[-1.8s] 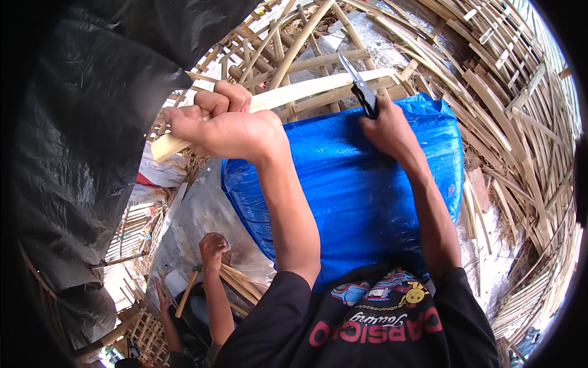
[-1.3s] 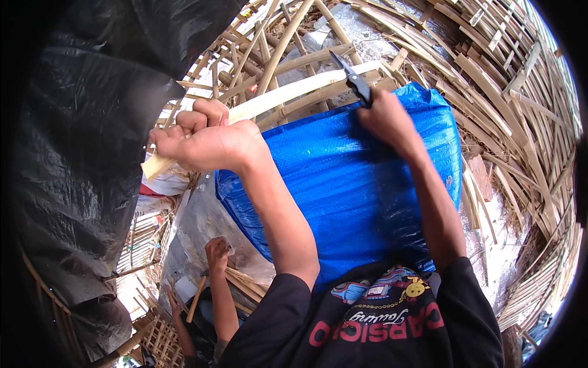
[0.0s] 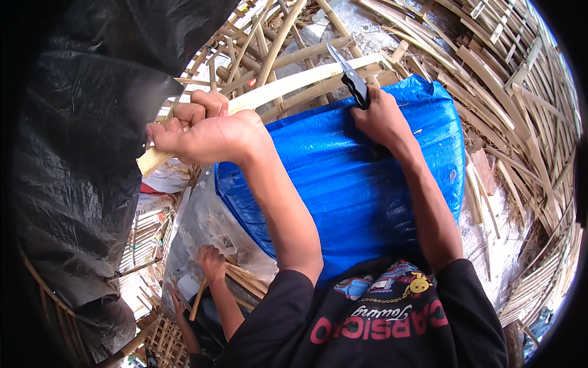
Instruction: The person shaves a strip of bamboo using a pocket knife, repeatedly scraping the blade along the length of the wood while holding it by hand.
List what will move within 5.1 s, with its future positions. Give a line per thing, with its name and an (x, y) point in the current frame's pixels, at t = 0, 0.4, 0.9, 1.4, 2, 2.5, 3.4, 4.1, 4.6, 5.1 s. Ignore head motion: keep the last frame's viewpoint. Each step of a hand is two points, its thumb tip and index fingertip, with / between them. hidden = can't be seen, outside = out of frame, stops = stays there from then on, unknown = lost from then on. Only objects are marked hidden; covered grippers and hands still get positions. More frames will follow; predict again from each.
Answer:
pale bamboo strip: (266, 93) (267, 92) (268, 91) (269, 94) (269, 89) (271, 92) (262, 105) (260, 101) (231, 146) (242, 146)
black-handled pocket knife: (354, 81) (354, 83) (352, 81) (359, 88) (347, 82) (355, 91) (355, 84) (354, 79) (360, 57) (351, 93)
left hand: (150, 126)/(186, 133) (150, 126)/(184, 133) (160, 121)/(186, 130) (159, 123)/(189, 131) (166, 112)/(192, 123) (166, 118)/(194, 127) (120, 155)/(154, 170) (126, 157)/(156, 170) (98, 234)/(137, 246) (100, 241)/(143, 256)
right hand: (358, 108)/(363, 105) (359, 111)/(364, 110) (360, 106)/(365, 105) (367, 116)/(373, 116) (345, 111)/(355, 117) (357, 118)/(367, 122) (359, 112)/(366, 110) (350, 90)/(370, 107) (363, 84)/(378, 74) (352, 116)/(372, 103)

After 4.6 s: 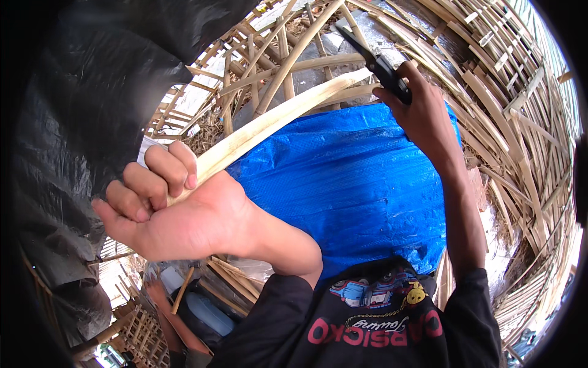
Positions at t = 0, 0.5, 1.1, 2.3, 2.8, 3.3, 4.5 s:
pale bamboo strip: (266, 124) (281, 124) (296, 112) outside outside outside (222, 36)
black-handled pocket knife: (380, 68) (368, 100) (373, 95) (359, 68) (341, 97) (329, 73) (313, 91)
left hand: (100, 196)/(146, 215) (104, 201)/(154, 225) (107, 187)/(155, 209) unknown
right hand: (380, 93)/(394, 86) (367, 121)/(385, 112) (376, 106)/(391, 110) (362, 77)/(367, 110) (339, 100)/(349, 124) (328, 79)/(338, 104) (310, 99)/(322, 122)

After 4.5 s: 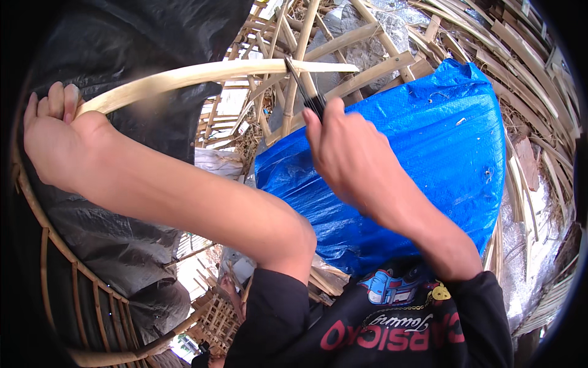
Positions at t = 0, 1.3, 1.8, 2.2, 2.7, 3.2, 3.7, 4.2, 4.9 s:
pale bamboo strip: (211, 71) (210, 76) (206, 63) (208, 74) (209, 66) (213, 64) (213, 76) (215, 79) (228, 83)
black-handled pocket knife: (314, 103) (305, 92) (310, 86) (308, 102) (312, 99) (316, 102) (307, 90) (304, 72) (350, 70)
left hand: (46, 107)/(41, 97) (40, 136)/(45, 120) unknown
right hand: (311, 115)/(335, 131) (299, 104)/(325, 118) (310, 97)/(330, 113) (306, 113)/(331, 127) (310, 113)/(335, 127) (313, 113)/(337, 129) (305, 101)/(329, 115) (301, 85)/(328, 92) (341, 68)/(363, 86)

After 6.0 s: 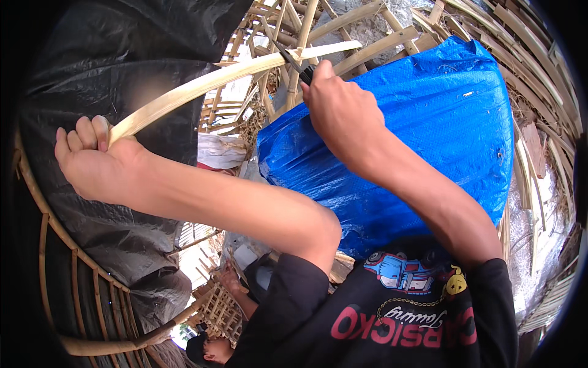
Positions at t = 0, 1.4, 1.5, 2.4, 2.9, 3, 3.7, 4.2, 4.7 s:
pale bamboo strip: (225, 75) (205, 39) (199, 40) (208, 37) (215, 26) (219, 19) (212, 48) (200, 27) (251, 4)
black-handled pocket knife: (304, 72) (321, 47) (302, 30) (321, 46) (352, 16) (332, 24) (289, 44) (312, 28) (336, 8)
left hand: (70, 135)/(63, 128) (54, 75)/(49, 77) (53, 73)/(46, 75) (55, 70)/(54, 80) unknown
right hand: (303, 85)/(328, 88) (319, 56)/(346, 65) (299, 45)/(332, 58) (310, 48)/(339, 48) (346, 24)/(371, 34) (339, 37)/(363, 45) (286, 58)/(318, 61) (310, 43)/(339, 42) (332, 20)/(360, 34)

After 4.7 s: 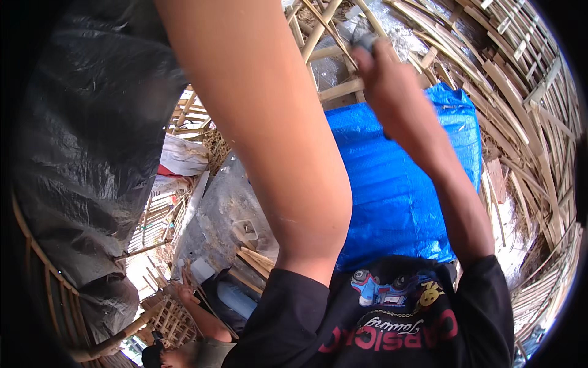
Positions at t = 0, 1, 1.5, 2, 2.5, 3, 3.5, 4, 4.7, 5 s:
pale bamboo strip: (317, 16) outside outside outside (280, 2) (252, 39) (240, 81) (254, 120) (250, 124) (264, 119)
black-handled pocket knife: (363, 42) (364, 36) (346, 44) (341, 29) (352, 44) (330, 75) (361, 68) (347, 103) (321, 114) (351, 86)
right hand: (359, 53)/(374, 69) (358, 49)/(373, 63) (342, 50)/(358, 60) (339, 47)/(357, 57) (354, 59)/(368, 73) (328, 89)/(347, 91) (355, 77)/(371, 85) (342, 116)/(364, 113) (320, 126)/(342, 121) (350, 98)/(361, 100)

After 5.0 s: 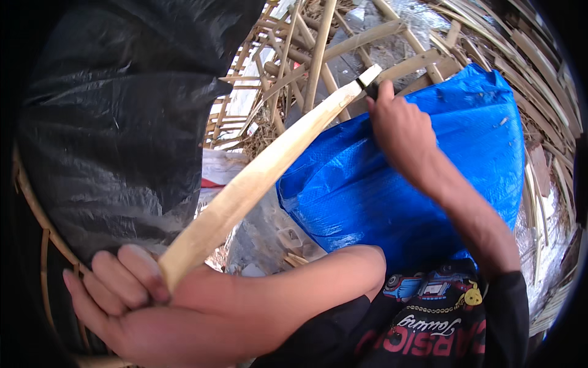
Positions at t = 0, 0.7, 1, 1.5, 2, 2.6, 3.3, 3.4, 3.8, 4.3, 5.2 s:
pale bamboo strip: (266, 167) (263, 152) (257, 133) (257, 133) (266, 147) (279, 153) (286, 160) (278, 170) (284, 169) (284, 172) (280, 201)
black-handled pocket knife: (370, 90) (361, 120) (380, 106) (352, 117) (347, 95) (385, 100) (357, 121) (356, 124) (355, 139) (341, 127) (388, 111)
left hand: (117, 304)/(86, 275) (100, 271)/(72, 240) (105, 254)/(60, 227) (88, 239)/(63, 216) (95, 250)/(80, 225) (68, 306)/(65, 291) (132, 267)/(107, 275) (130, 296)/(112, 282) (105, 300)/(149, 329) (112, 299)/(143, 319) (147, 317)/(151, 304)
right hand: (371, 104)/(384, 104) (355, 138)/(376, 128) (374, 118)/(393, 116) (354, 132)/(377, 126) (356, 113)/(367, 111) (380, 116)/(397, 119) (355, 136)/(377, 131) (354, 137)/(378, 132) (354, 149)/(377, 143) (346, 149)/(365, 141) (386, 125)/(401, 120)

